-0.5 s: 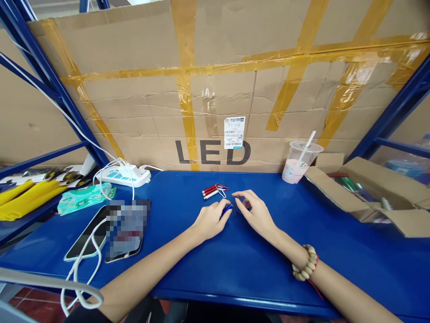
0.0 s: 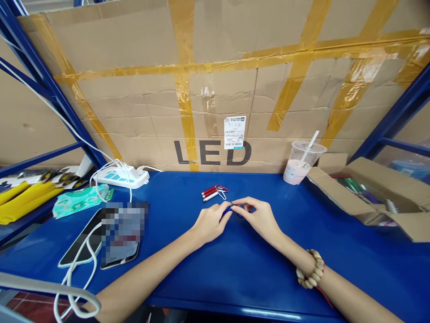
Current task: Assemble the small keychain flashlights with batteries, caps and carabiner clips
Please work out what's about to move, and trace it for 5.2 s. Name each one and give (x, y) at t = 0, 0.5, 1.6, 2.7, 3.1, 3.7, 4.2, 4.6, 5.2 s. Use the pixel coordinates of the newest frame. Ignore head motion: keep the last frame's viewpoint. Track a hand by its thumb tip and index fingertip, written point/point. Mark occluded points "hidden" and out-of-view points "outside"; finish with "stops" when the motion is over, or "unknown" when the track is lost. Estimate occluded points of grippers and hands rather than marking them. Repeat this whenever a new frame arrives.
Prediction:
blue mini flashlight body: (227, 209) (228, 209) (230, 214) (233, 216) (230, 212) (223, 207) (222, 209) stops
small flashlight cap with ring: hidden (239, 201) (236, 214) (237, 216) (234, 212) (228, 203) (226, 205) stops
blue carabiner clip: (245, 214) (245, 214) hidden hidden hidden (244, 214) (237, 215) (233, 211) (232, 216)
left hand: (230, 211)/(232, 207) (232, 211)/(232, 206) (230, 215)/(236, 213) (233, 218)/(239, 214) (229, 214)/(235, 211) (226, 207)/(231, 204) (226, 207)/(227, 212) stops
right hand: (233, 206)/(232, 204) (239, 200)/(237, 199) (235, 213)/(238, 215) (236, 214)/(239, 225) (234, 213)/(239, 221) (243, 217)/(242, 214) (235, 216)/(231, 216) (236, 214)/(231, 211) (232, 218)/(226, 211)

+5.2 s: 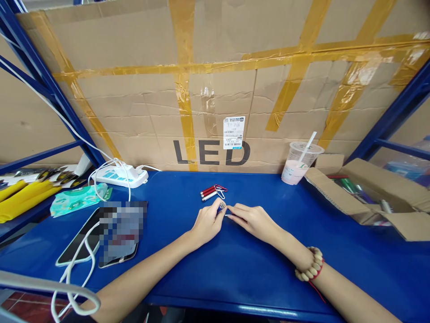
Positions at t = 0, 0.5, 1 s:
right hand: (230, 217)/(225, 210) (229, 220)/(228, 218) (231, 215)/(233, 221)

